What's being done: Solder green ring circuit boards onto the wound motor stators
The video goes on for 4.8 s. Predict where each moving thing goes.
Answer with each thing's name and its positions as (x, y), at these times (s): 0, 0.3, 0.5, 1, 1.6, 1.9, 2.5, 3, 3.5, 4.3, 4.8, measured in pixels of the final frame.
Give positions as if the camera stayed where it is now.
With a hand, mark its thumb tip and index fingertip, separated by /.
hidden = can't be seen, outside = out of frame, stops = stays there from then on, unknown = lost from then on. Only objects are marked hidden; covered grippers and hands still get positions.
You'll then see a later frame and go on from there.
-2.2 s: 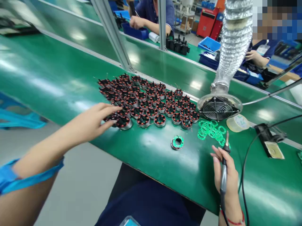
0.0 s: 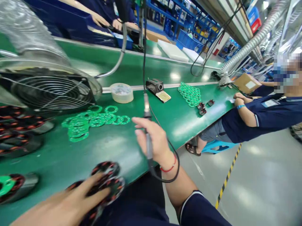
soldering iron: (148, 133) (229, 150) (219, 148) (132, 140) (113, 132) (118, 132) (125, 129) (134, 119) (113, 143) (123, 149) (121, 149)
bunch of wound stators: hidden (178, 131) (197, 111) stops
stator with green ring board: (13, 187) (13, 187) (13, 187) (13, 187) (26, 193) outside hidden hidden hidden hidden hidden
wound motor stator: hidden hidden hidden hidden hidden hidden hidden outside (49, 162) (49, 162) (51, 163)
green ring circuit board: hidden hidden hidden hidden hidden hidden hidden hidden (101, 145) (81, 151) (81, 151)
right hand: (136, 131)/(131, 121) (220, 134)/(228, 128) (210, 133)/(217, 128) (122, 142)/(110, 135) (98, 136)/(97, 124) (103, 135)/(102, 124) (110, 131)/(114, 119) (128, 123)/(122, 113) (106, 149)/(95, 138) (106, 151)/(109, 143) (103, 151)/(111, 149)

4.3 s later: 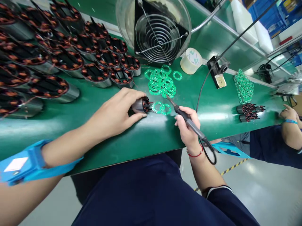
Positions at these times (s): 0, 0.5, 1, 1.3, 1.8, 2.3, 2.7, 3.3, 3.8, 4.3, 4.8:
soldering iron: (189, 121) (187, 120) (187, 121) (187, 120) (176, 119) (169, 112) (172, 121) (160, 104) (166, 117) (174, 116) (165, 109)
wound motor stator: (141, 105) (142, 106) (142, 107) (142, 107) (137, 110) (144, 114) (147, 117) (146, 111) (154, 111) (153, 111) (152, 108)
left hand: (145, 111)/(146, 98) (146, 110)/(145, 97) (145, 110)/(144, 96) (145, 109)/(145, 97) (146, 115)/(141, 100) (144, 116)/(153, 108) (144, 124)/(153, 111) (148, 113)/(155, 105) (157, 114)/(159, 104) (155, 113)/(161, 106) (148, 115)/(145, 109)
right hand: (177, 116)/(177, 109) (178, 116)/(175, 115) (178, 115)/(175, 114) (178, 117)/(177, 112) (163, 115)/(165, 104) (150, 114)/(159, 95) (154, 129)/(160, 107) (154, 104)/(149, 89) (162, 116)/(157, 98) (163, 115)/(168, 99) (158, 115)/(150, 95)

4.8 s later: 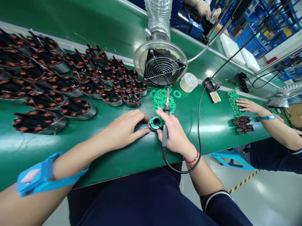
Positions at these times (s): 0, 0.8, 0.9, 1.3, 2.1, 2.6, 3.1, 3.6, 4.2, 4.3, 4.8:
soldering iron: (166, 124) (160, 127) (160, 127) (177, 129) (162, 123) (164, 120) (166, 119) (172, 125) (175, 132) (175, 132) (171, 129)
wound motor stator: (155, 124) (147, 123) (146, 123) (149, 123) (146, 122) (161, 117) (155, 121) (148, 123) stops
green ring circuit board: (156, 122) (148, 121) (148, 122) (151, 121) (148, 121) (164, 115) (158, 120) (149, 122) stops
left hand: (151, 129)/(148, 123) (144, 119)/(140, 124) (144, 119)/(140, 123) (143, 118)/(141, 122) (143, 119)/(141, 122) (156, 123)/(155, 119) (153, 117)/(153, 117) (142, 117)/(140, 120) (137, 117)/(135, 121) stops
right hand: (160, 129)/(154, 113) (151, 127)/(143, 115) (152, 126)/(144, 114) (170, 130)/(163, 125) (155, 126)/(153, 109) unknown

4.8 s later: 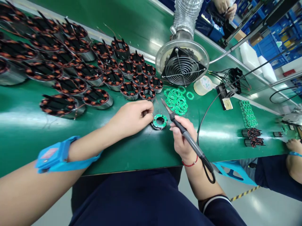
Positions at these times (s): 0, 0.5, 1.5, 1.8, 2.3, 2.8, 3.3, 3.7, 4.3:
soldering iron: (184, 132) (187, 134) (172, 123) (170, 127) (168, 128) (184, 135) (181, 126) (174, 124) (170, 127)
left hand: (151, 115)/(149, 118) (155, 113)/(149, 118) (157, 123)/(151, 121) (151, 117)/(148, 121) (155, 115)/(151, 118) (151, 115)/(148, 116) (151, 114)/(148, 115) (158, 128)/(158, 111) (159, 125)/(163, 114)
right hand: (172, 129)/(172, 118) (176, 132)/(174, 125) (161, 125)/(163, 108) (161, 125)/(162, 109) (160, 126)/(154, 113) (173, 133)/(169, 125) (170, 124)/(174, 109) (161, 124)/(166, 109) (160, 125)/(163, 112)

